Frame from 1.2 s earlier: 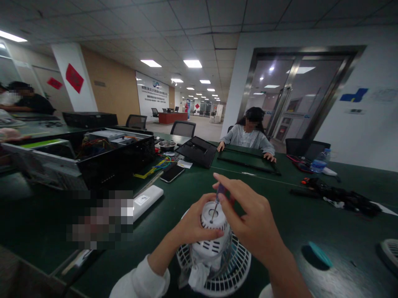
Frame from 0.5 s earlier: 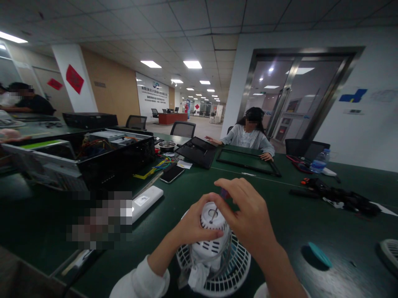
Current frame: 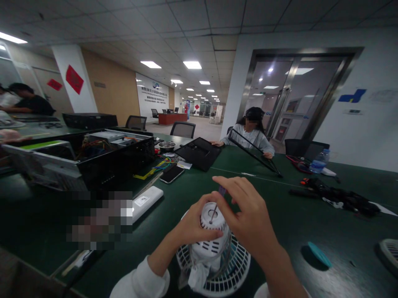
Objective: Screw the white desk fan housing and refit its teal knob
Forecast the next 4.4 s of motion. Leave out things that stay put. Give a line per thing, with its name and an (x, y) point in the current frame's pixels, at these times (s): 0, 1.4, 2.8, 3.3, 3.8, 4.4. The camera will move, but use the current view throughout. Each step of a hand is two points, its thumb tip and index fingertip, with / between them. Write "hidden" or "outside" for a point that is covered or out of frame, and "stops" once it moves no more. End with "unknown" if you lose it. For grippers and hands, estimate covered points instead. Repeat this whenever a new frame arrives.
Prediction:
small screwdriver: (218, 201) (224, 206) (226, 203) (227, 203) (229, 205) (260, 179)
right hand: (218, 193)/(212, 180) (220, 197)/(214, 190) (225, 186)/(228, 196) (226, 187)/(228, 197) (231, 191)/(231, 199) (258, 179)/(257, 178)

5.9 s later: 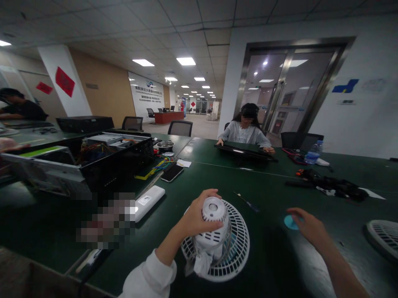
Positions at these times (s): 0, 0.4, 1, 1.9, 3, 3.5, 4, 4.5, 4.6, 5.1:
round teal knob: hidden (244, 191) (211, 206) stops
left hand: (222, 225)/(219, 196) (223, 226)/(219, 194) (222, 227)/(208, 182) stops

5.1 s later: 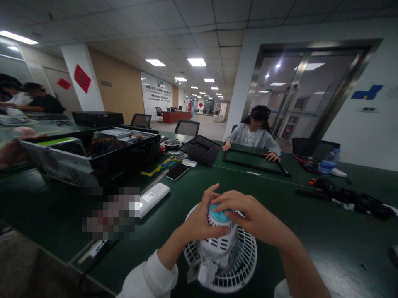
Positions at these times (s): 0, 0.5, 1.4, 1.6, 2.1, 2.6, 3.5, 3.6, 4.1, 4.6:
right hand: (226, 213)/(212, 214) (225, 216)/(214, 211) (217, 204)/(216, 202) (219, 202)/(216, 202) (229, 214)/(213, 214) (221, 216)/(214, 213) (219, 201)/(218, 199) (220, 201)/(219, 199) (227, 216)/(213, 215) (217, 208)/(214, 208)

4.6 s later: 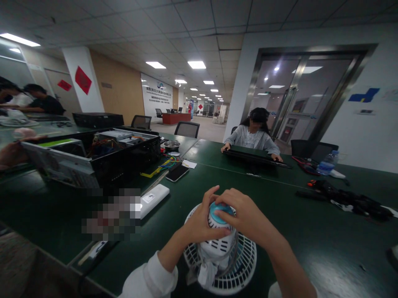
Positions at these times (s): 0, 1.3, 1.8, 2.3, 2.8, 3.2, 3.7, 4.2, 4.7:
right hand: (216, 209)/(214, 209) (221, 217)/(214, 214) (218, 203)/(215, 200) (228, 212)/(213, 208) (219, 215)/(215, 214) (218, 202)/(216, 201) (227, 217)/(213, 215) (226, 221)/(216, 216) (219, 215)/(218, 215)

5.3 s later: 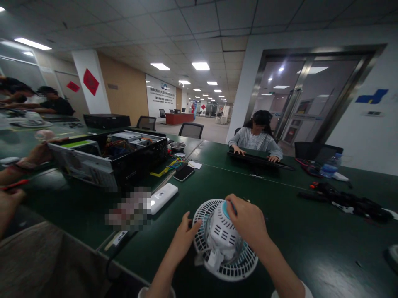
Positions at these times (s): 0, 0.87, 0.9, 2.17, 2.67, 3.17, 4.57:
small white desk fan: (225, 239) (326, 248) (325, 246) (323, 232) (324, 230) (313, 227) (321, 228)
round teal knob: (226, 210) hidden hidden hidden hidden hidden outside
left hand: (200, 217)/(191, 211) (312, 244)/(304, 223) (316, 244)/(309, 223) (331, 239)/(327, 223) (334, 240)/(337, 230) unknown

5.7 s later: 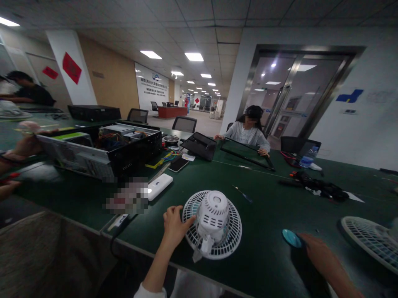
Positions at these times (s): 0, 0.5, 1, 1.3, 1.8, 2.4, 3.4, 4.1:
small white desk fan: (212, 224) (212, 220) (212, 220) (212, 221) (211, 221) (214, 217) stops
round teal knob: (291, 238) (253, 224) stops
tiny metal screw: hidden hidden hidden hidden hidden (229, 192) (217, 200) hidden
right hand: (309, 244)/(295, 238) (275, 236)/(266, 234) (267, 231)/(258, 231) (267, 230)/(258, 228) (253, 220)/(250, 218) (230, 186)/(228, 186) (218, 199)/(216, 203) (229, 194)/(221, 197)

